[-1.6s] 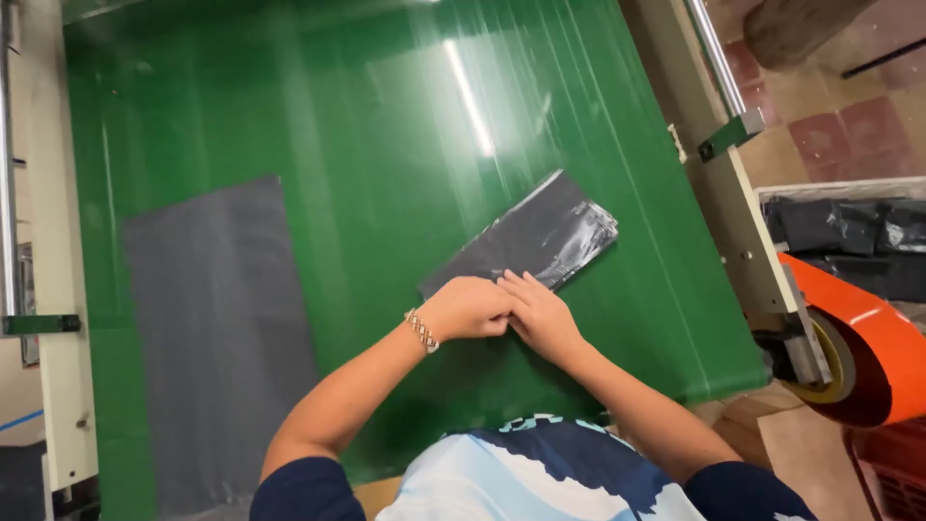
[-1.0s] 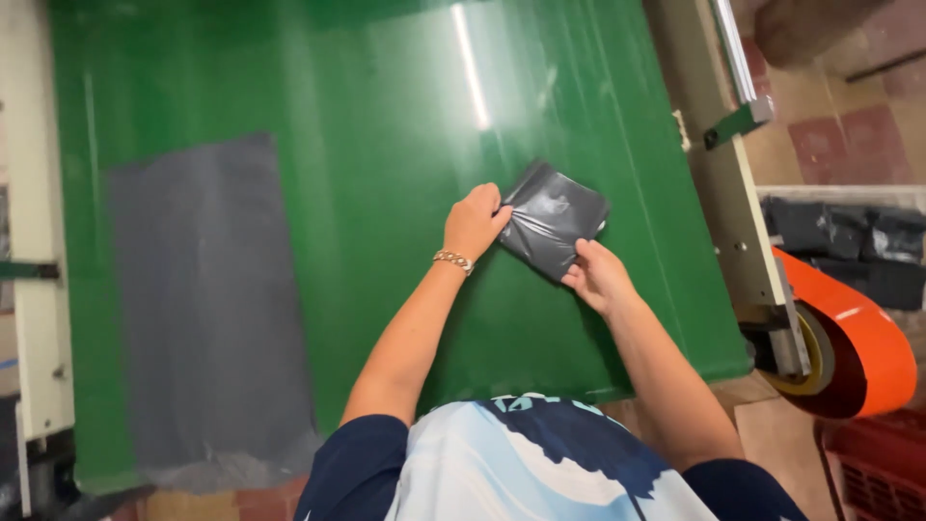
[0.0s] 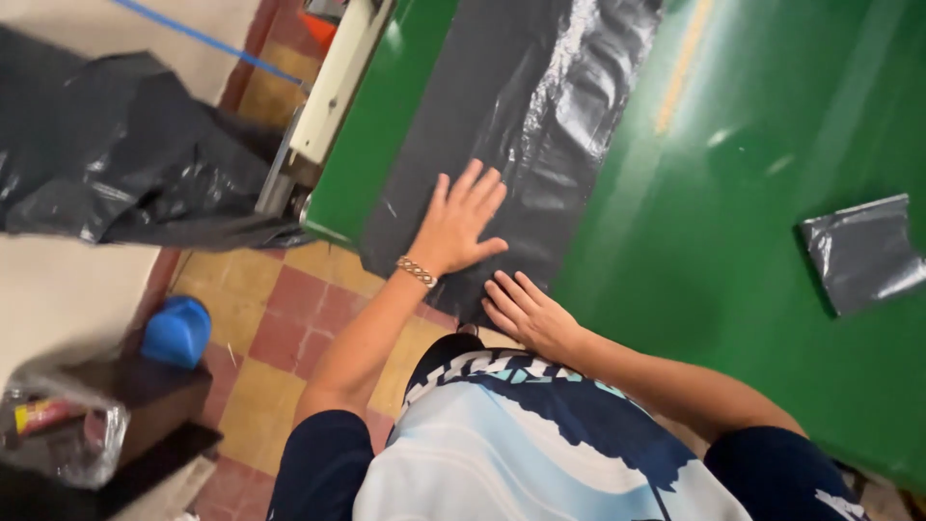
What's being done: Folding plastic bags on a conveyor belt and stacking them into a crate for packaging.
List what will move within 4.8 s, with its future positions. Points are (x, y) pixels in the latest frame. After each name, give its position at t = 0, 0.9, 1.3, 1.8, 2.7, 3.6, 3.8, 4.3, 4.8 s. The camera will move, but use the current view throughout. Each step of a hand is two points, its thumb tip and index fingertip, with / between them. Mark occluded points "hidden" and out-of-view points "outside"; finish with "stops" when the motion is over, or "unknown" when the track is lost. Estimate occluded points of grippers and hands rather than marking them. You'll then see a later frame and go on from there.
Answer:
dark gray plastic bag: (514, 137) (538, 72) (544, 62) (523, 76) (514, 93) (551, 159) (552, 162) (745, 255) (858, 263)
left hand: (511, 249)/(503, 185) (465, 44)/(455, 52) (475, 33)/(462, 14) outside/(465, 32) (457, 136)/(459, 82) (521, 138)/(500, 138) (536, 137)/(524, 109) (749, 228)/(771, 197) (874, 228)/(882, 204)
right hand: (503, 319)/(485, 303) (641, 3)/(641, 5) (616, 28)/(646, 6) (585, 139)/(581, 115) (566, 117)/(607, 69) (563, 194)/(560, 183) (559, 195)/(559, 187) (737, 270)/(776, 261) (880, 285)/outside

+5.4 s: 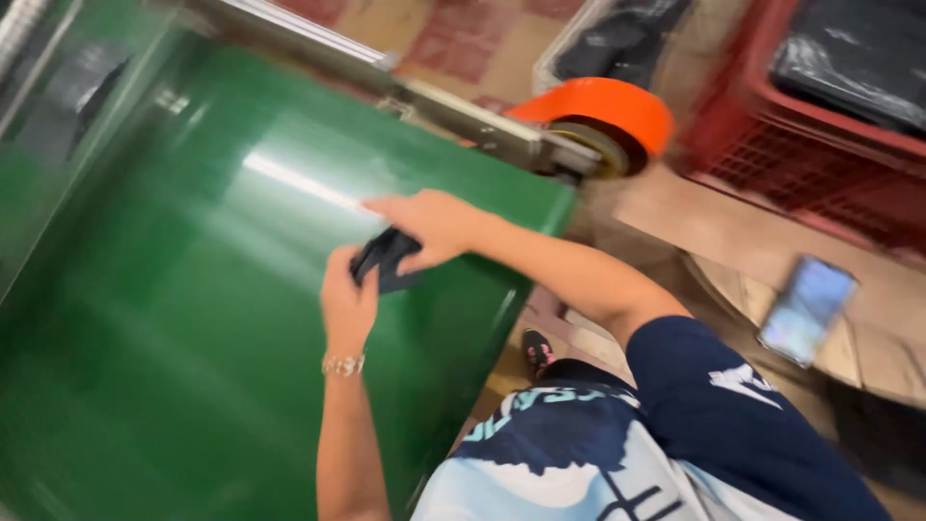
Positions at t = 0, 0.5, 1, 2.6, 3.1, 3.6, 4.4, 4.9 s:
dark gray plastic bag: (388, 258) (528, 398) outside hidden hidden hidden hidden hidden
dark gray plastic bag: (388, 258) (530, 402) outside hidden hidden hidden hidden hidden
dark gray plastic bag: hidden hidden hidden hidden hidden hidden (314, 304) (364, 283)
left hand: (371, 270)/(362, 253) (503, 381)/(492, 361) (519, 412)/(518, 403) (660, 383)/(658, 383) (537, 470)/(530, 467) outside (420, 431)/(403, 421) (461, 301)/(444, 310)
right hand: (394, 271)/(363, 205) (549, 389)/(542, 356) outside unknown

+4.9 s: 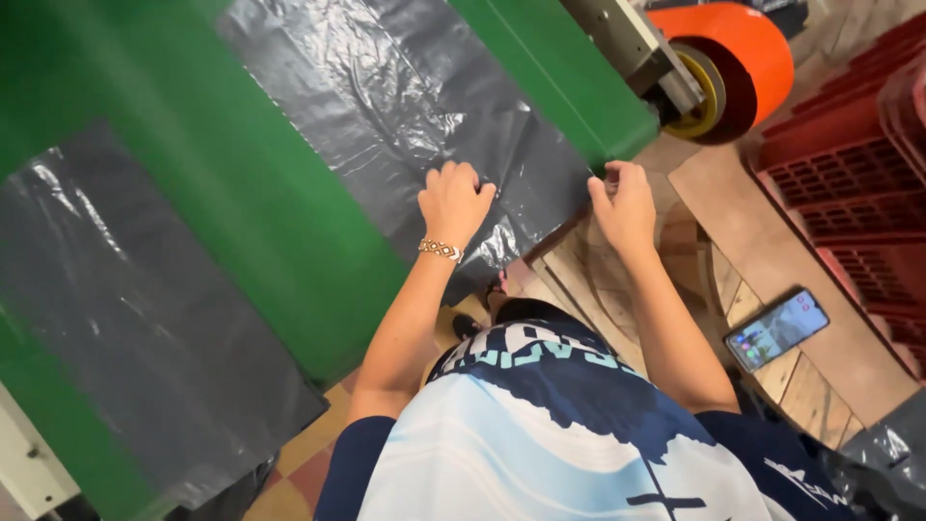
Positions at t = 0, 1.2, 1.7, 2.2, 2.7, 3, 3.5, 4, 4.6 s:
dark gray plastic bag: (412, 116) (421, 102) (371, 55) (354, 40) (347, 27) (351, 27) (359, 47) (360, 49) (389, 70)
left hand: (493, 189)/(471, 191) (545, 187)/(525, 136) (324, 131)/(395, 135) (259, 69)/(280, 84) (262, 50)/(262, 75) (336, 21)/(318, 25) (262, 83)/(279, 90) (371, 70)/(325, 37) (409, 117)/(407, 129)
right hand: (594, 182)/(610, 170) (564, 183)/(590, 153) (483, 55)/(479, 17) outside outside outside (436, 25)/(423, 24) (354, 66)/(336, 13) (412, 164)/(396, 146)

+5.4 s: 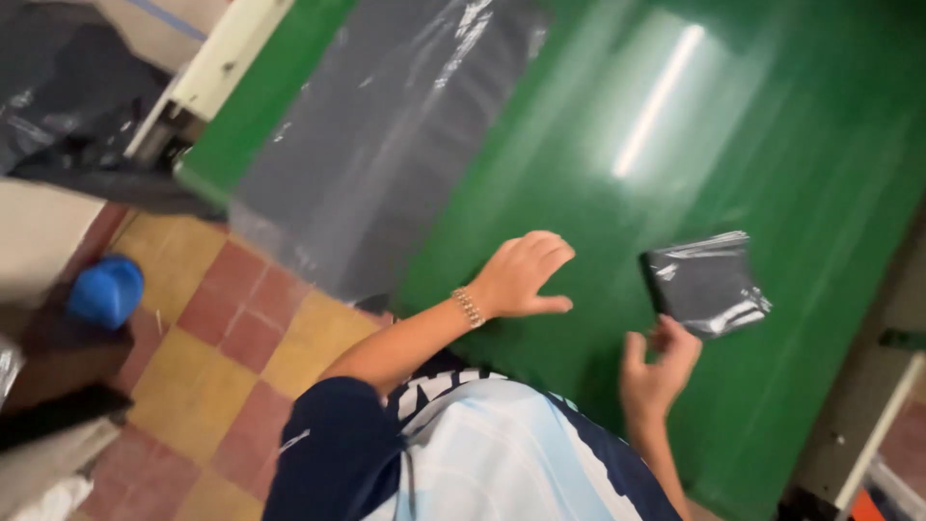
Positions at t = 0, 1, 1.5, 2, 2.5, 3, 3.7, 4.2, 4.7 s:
dark gray plastic bag: (388, 137) (417, 72) (447, 78) (424, 64) (409, 92) (400, 141) (429, 148) (655, 282) (691, 295)
left hand: (572, 310)/(571, 254) outside outside outside/(402, 12) (332, 91)/(330, 47) (351, 177)/(349, 172) (406, 114)/(401, 98) (647, 242)/(644, 223) (694, 269)/(690, 239)
right hand: (634, 334)/(662, 316) (480, 79)/(485, 76) (515, 33)/(552, 2) (480, 37)/(483, 21) (447, 146)/(438, 131) (344, 184)/(342, 171) (442, 164)/(439, 169) (666, 314)/(729, 325) (693, 316)/(746, 324)

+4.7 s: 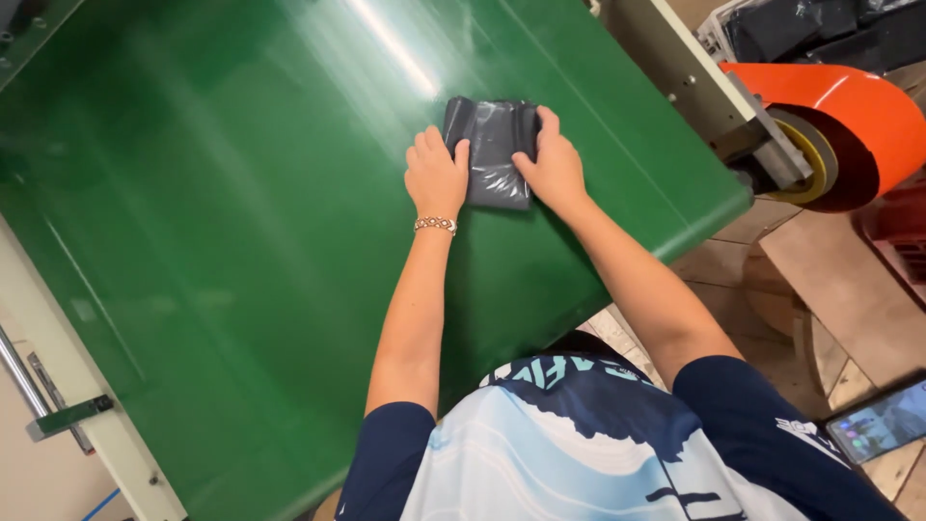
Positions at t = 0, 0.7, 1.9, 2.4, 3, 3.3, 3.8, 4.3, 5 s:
dark gray plastic bag: (492, 151) (576, 321) (844, 313) (863, 313) stops
dark gray plastic bag: (491, 153) (571, 317) (843, 313) (863, 313) stops
left hand: (466, 141)/(436, 135) (564, 308)/(563, 301) (662, 404)/(666, 399) (599, 432)/(593, 426) (376, 489)/(377, 482) (319, 486)/(319, 484) (270, 445)/(262, 443) (264, 447)/(261, 444) (271, 441)/(264, 438)
right hand: (513, 159)/(538, 112) (608, 352)/(596, 288) (885, 332)/(904, 349) (734, 329)/(753, 314) (442, 374)/(440, 367) (400, 350)/(395, 338) (413, 343)/(406, 325) (415, 340)/(410, 322) (421, 358)/(413, 335)

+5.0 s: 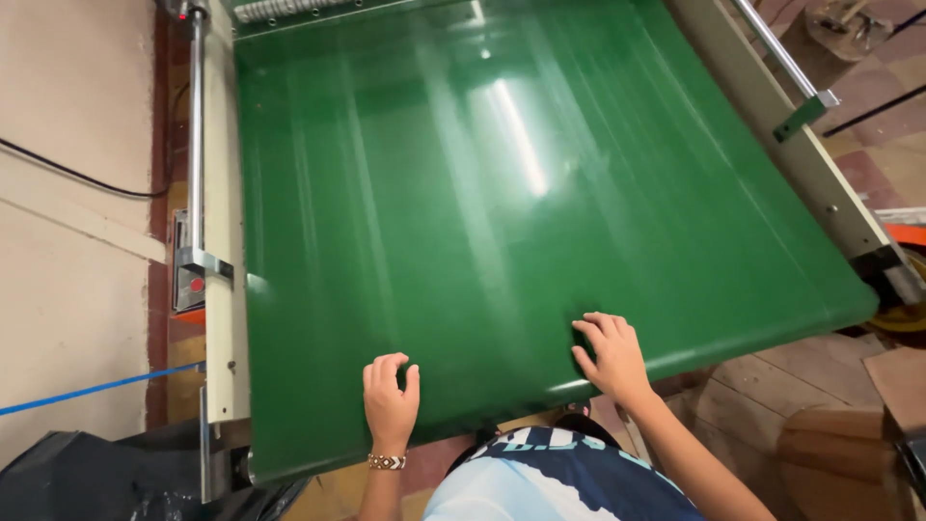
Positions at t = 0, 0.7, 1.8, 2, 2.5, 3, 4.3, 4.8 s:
dark gray plastic bag: outside outside (643, 225) (647, 227) (656, 251) (619, 246) (650, 275) (632, 282)
left hand: (410, 368)/(406, 363) (564, 355)/(554, 342) (641, 371)/(654, 334) (653, 355)/(658, 348) (645, 314)/(638, 315) (548, 208)/(536, 211) (601, 286)/(581, 259) (615, 341)/(590, 290)
right hand: (576, 348)/(577, 324) (683, 289)/(695, 270) (735, 300)/(790, 297) (742, 309)/(773, 319) (801, 269)/(774, 280) (650, 183)/(670, 170) (698, 298)/(695, 278) (674, 282)/(684, 237)

